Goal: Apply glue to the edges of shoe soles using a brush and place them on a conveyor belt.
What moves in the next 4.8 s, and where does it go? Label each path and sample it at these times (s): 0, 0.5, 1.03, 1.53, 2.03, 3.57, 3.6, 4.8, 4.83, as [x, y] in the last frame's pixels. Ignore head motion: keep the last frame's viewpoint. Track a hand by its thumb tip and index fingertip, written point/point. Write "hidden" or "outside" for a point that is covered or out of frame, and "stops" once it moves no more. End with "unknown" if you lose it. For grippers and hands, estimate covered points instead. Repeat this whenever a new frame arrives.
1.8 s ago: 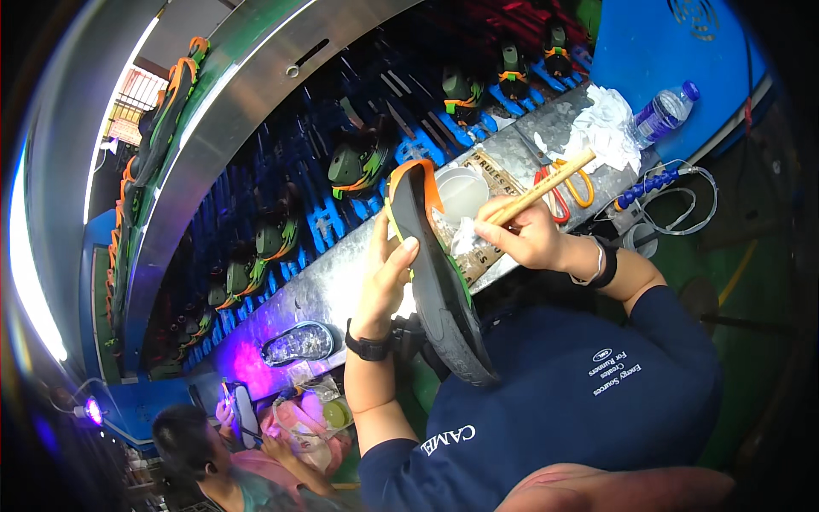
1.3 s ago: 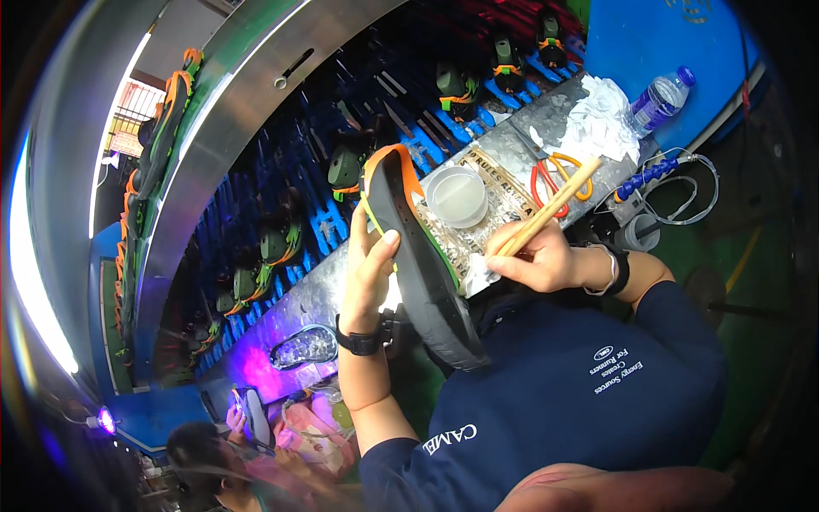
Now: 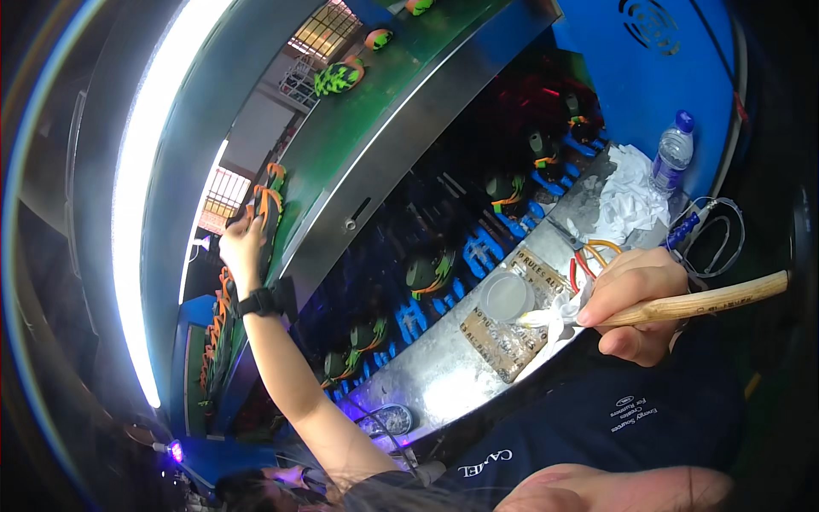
wooden glue brush with white wipe: [665, 307] [643, 278] [625, 276] [552, 231] [526, 261] [524, 294] [524, 292] stops
black sole with orange and green trim: [265, 220] [260, 241] hidden hidden hidden hidden hidden hidden hidden
black sole with orange and green trim: hidden hidden [238, 266] [364, 380] [466, 408] [398, 326] [398, 326] [433, 309] [434, 308]
left hand: [255, 228]/[247, 235] [239, 299]/[236, 298] [233, 273]/[228, 274] [337, 366]/[334, 358] [455, 429]/[486, 397] [441, 370]/[413, 339] [441, 370]/[412, 340] [439, 344]/[432, 315] [440, 345]/[433, 315]
right hand: [606, 350]/[594, 314] [587, 312]/[582, 298] [577, 298]/[571, 295] [521, 268]/[517, 265] [510, 287]/[515, 283] [499, 338]/[497, 333] [500, 338]/[498, 333] [494, 324]/[489, 320] [492, 322]/[488, 318]

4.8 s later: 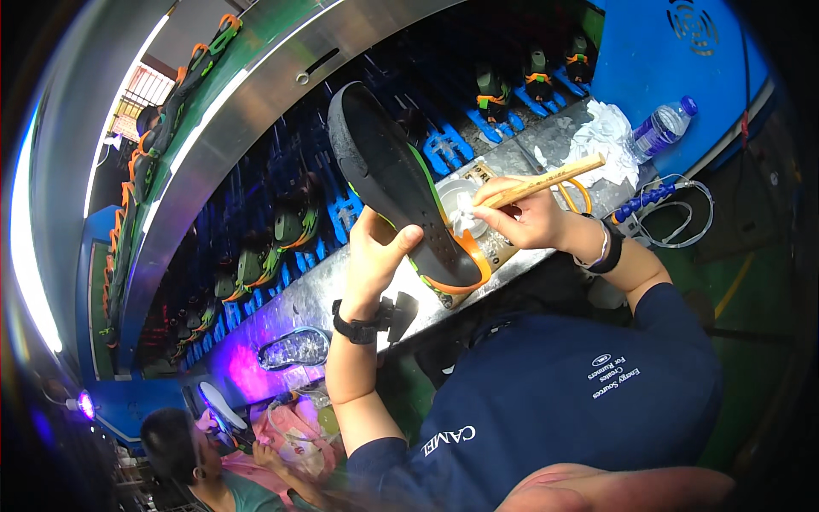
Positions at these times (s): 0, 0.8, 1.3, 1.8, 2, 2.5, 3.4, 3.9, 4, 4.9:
wooden glue brush with white wipe: [535, 186] [549, 143] [719, 187] [691, 171] [683, 162] [671, 166] [613, 156] [493, 174] [491, 176] [500, 167]
black sole with orange and green trim: [402, 189] [427, 197] outside outside outside outside hidden hidden hidden hidden
black sole with orange and green trim: hidden hidden hidden hidden [210, 55] [206, 59] [185, 87] [350, 312] [350, 319] [401, 308]
left hand: [419, 230]/[405, 196] [449, 238]/[432, 196] outside [185, 56]/[176, 62] [177, 87]/[168, 102] [202, 75]/[202, 71] [177, 67]/[182, 58] [331, 313]/[345, 267] [324, 315]/[342, 275] [370, 272]/[405, 257]
right hand: [481, 217]/[478, 209] [488, 165]/[488, 160] [701, 174]/[696, 163] [674, 160]/[668, 153] [663, 151]/[659, 145] [648, 155]/[644, 151] [572, 166]/[570, 161] [472, 197]/[473, 194] [473, 199]/[474, 196] [477, 184]/[478, 178]

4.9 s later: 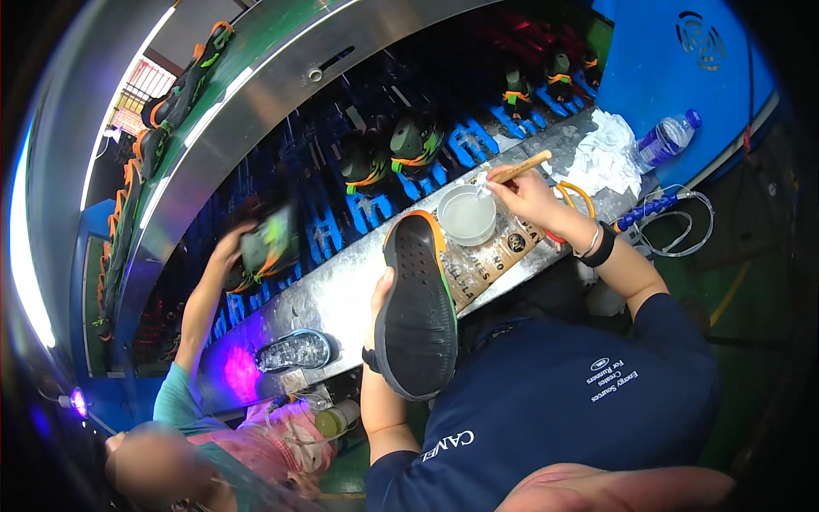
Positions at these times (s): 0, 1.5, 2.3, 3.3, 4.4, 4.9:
wooden glue brush with white wipe: [514, 170] [520, 195] [518, 194] [537, 237] [581, 185] [593, 173]
black sole with orange and green trim: [417, 305] [444, 304] [447, 303] [432, 293] [434, 279] [473, 260]
left hand: [388, 268]/[422, 254] [413, 267]/[436, 256] [423, 270]/[422, 237] [410, 266]/[393, 220] [396, 238]/[376, 198] [434, 199]/[416, 154]
right hand: [492, 186]/[492, 181] [480, 228]/[480, 226] [471, 219]/[472, 218] [486, 275]/[485, 273] [534, 202]/[528, 202] [545, 186]/[542, 182]

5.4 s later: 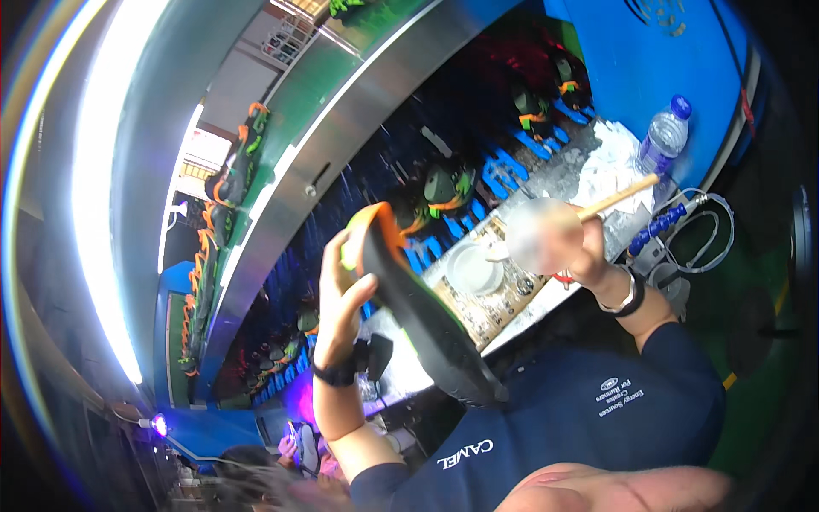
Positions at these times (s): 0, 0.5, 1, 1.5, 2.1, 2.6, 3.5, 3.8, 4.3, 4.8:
wooden glue brush with white wipe: [595, 209] [658, 223] [632, 198] [622, 208] [631, 230] [496, 231] [481, 273] [478, 270] [490, 278] [488, 263]
black sole with orange and green trim: [420, 307] [231, 63] [273, 41] stops
black sole with orange and green trim: hidden hidden [234, 170] [204, 200] [197, 219] [422, 353] [372, 301] [374, 299] [352, 311] [352, 310]
left hand: [373, 280]/[359, 225] [258, 88]/[228, 108] [237, 155]/[232, 182] [185, 223]/[186, 226] [180, 228]/[186, 221] [383, 350]/[402, 331] [388, 336]/[368, 296] [395, 337]/[371, 295] [404, 344]/[375, 321] [399, 347]/[376, 326]
right hand: [545, 233]/[540, 231] [618, 229]/[615, 227] [600, 205]/[596, 207] [589, 219]/[585, 220] [588, 240]/[585, 241] [478, 259]/[482, 256] [455, 317]/[457, 311] [449, 312]/[448, 306] [457, 315]/[456, 312] [461, 296]/[462, 292]

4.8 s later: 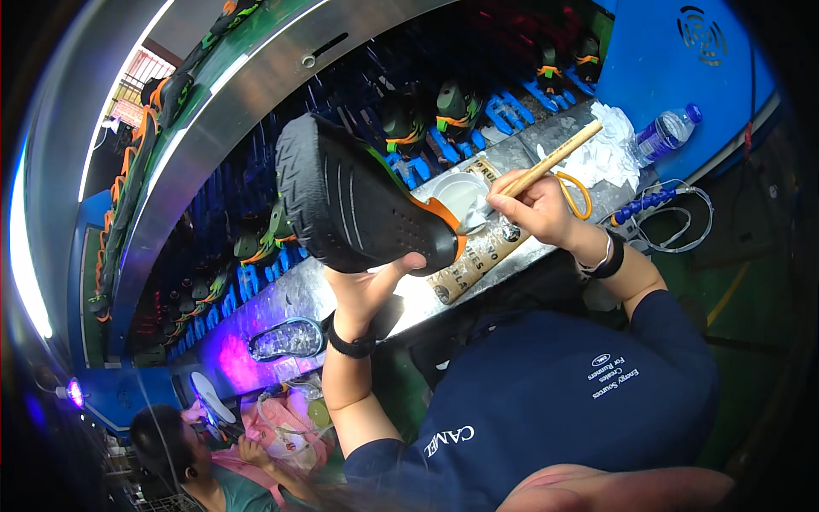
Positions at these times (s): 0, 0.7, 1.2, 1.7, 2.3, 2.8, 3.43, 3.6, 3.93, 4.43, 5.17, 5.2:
wooden glue brush with white wipe: [535, 174] [537, 168] [530, 186] [534, 169] [536, 160] [550, 206] [711, 209] [704, 216] [695, 202] [687, 194] [674, 192] [674, 193]
black sole with orange and green trim: [361, 202] [378, 184] [382, 186] [411, 199] [422, 201] [413, 183] outside outside stops
black sole with orange and green trim: hidden hidden hidden hidden hidden hidden hidden hidden hidden [245, 2] outside outside
left hand: [421, 258]/[394, 226] [407, 233]/[364, 180] [406, 228]/[365, 173] [430, 242]/[394, 184] [442, 244]/[405, 187] [435, 223]/[394, 169] outside outside outside/[218, 11] [222, 27]/[216, 22] outside outside
right hand: [496, 206]/[494, 202] [485, 199]/[484, 195] [484, 216]/[481, 212] [476, 191]/[475, 184] [473, 171]/[471, 163] [501, 231]/[499, 228] [674, 192]/[669, 184] [674, 200]/[670, 195] [675, 187]/[670, 182] [672, 180]/[667, 176] [644, 177]/[638, 172] [642, 181]/[637, 177]

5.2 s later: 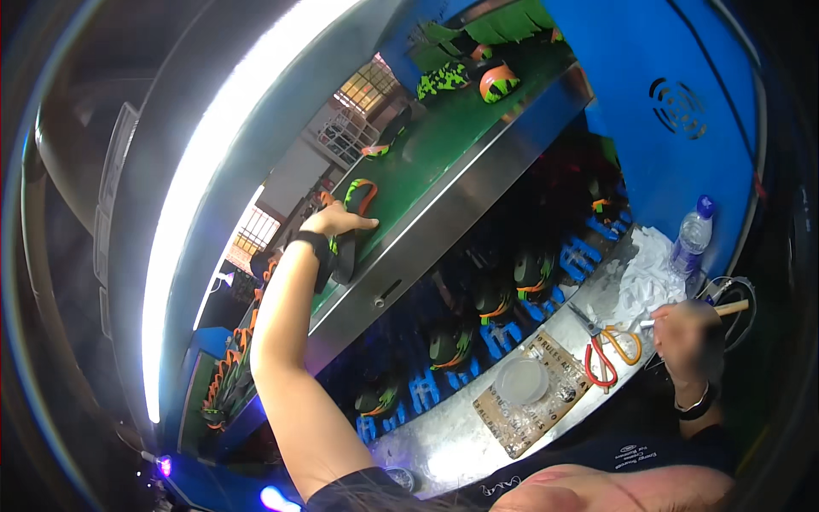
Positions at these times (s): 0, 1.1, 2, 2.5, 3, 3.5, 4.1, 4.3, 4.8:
wooden glue brush with white wipe: [695, 315] [552, 344] [538, 370] [539, 369] [543, 358] [543, 366] [542, 400] [543, 411] [548, 379]
black sole with orange and green trim: [351, 227] [456, 459] [484, 466] [484, 463] [487, 459] [487, 456] [483, 446] [478, 444] [475, 450]
left hand: [375, 215]/[350, 216] [431, 455]/[465, 437] [462, 441]/[492, 437] [462, 443]/[488, 435] [464, 443]/[486, 424] [464, 444]/[482, 416] [463, 434]/[470, 402] [461, 434]/[465, 399] [454, 436]/[466, 404]
right hand: [661, 322]/[658, 317] [535, 365]/[538, 362] [510, 394]/[506, 388] [513, 390]/[515, 387] [515, 384]/[518, 384] [510, 388]/[513, 388] [508, 428]/[514, 428] [507, 443]/[513, 442] [513, 404]/[512, 402]

